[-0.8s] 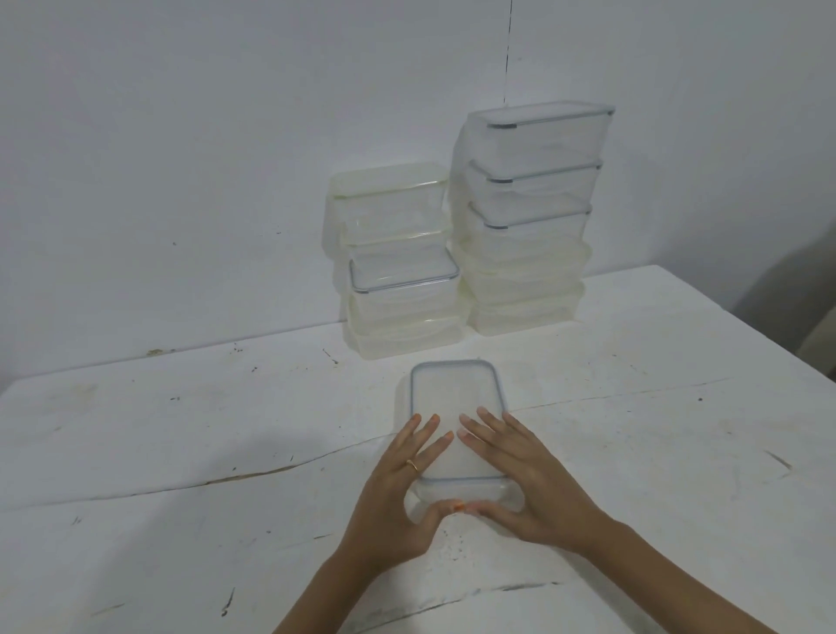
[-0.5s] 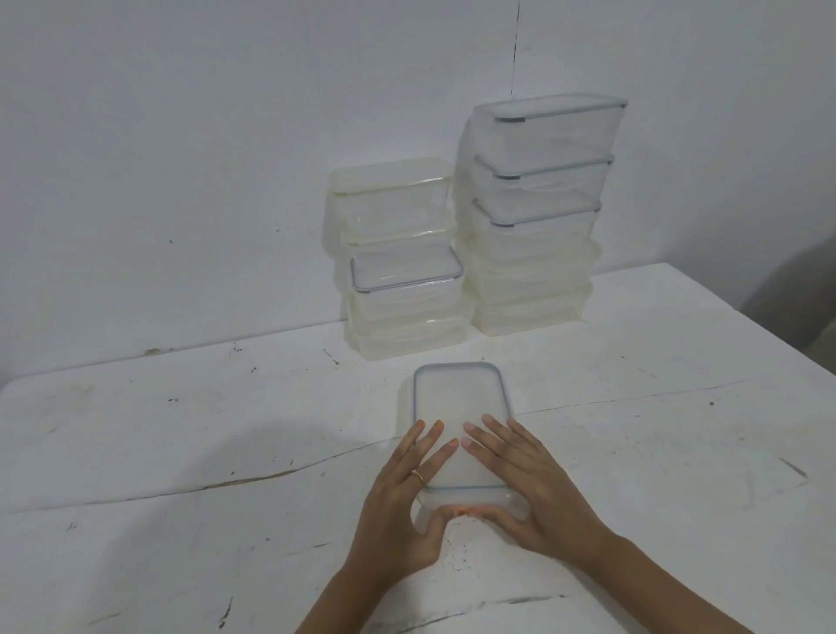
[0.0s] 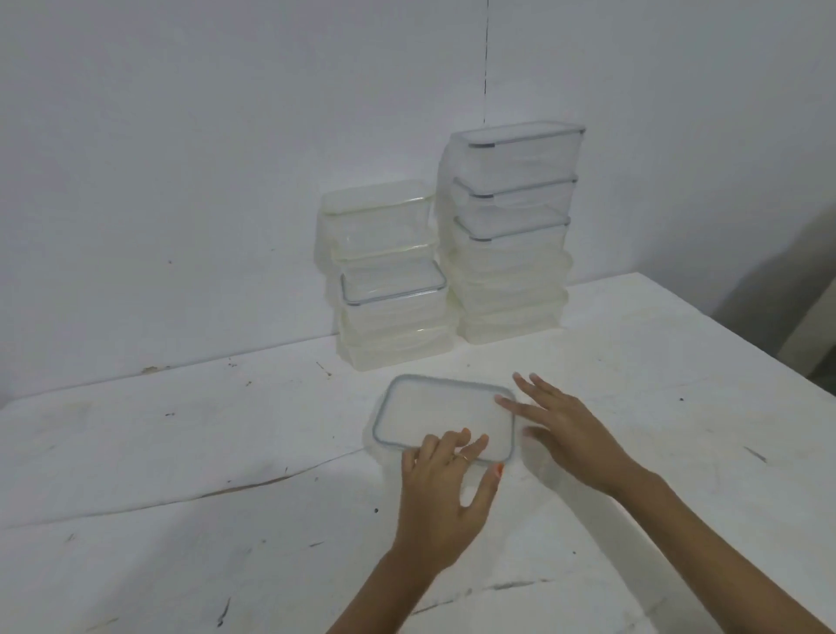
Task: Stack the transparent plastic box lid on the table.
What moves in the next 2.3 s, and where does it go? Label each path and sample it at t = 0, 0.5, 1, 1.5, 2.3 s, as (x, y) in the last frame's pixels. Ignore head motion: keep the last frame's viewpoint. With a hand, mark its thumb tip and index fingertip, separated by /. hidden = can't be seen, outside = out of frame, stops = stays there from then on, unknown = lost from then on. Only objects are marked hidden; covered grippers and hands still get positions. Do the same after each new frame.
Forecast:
clear plastic box with gray-rimmed lid: (445, 422) (450, 426) (507, 192) (532, 100) (524, 96)
left hand: (496, 466)/(488, 439) (391, 414)/(379, 408) (423, 180)/(426, 184) (469, 84)/(475, 86) (445, 63)/(436, 93)
right hand: (523, 426)/(498, 389) (511, 430)/(523, 410) (586, 170)/(591, 149) (592, 79)/(584, 84) (616, 51)/(596, 78)

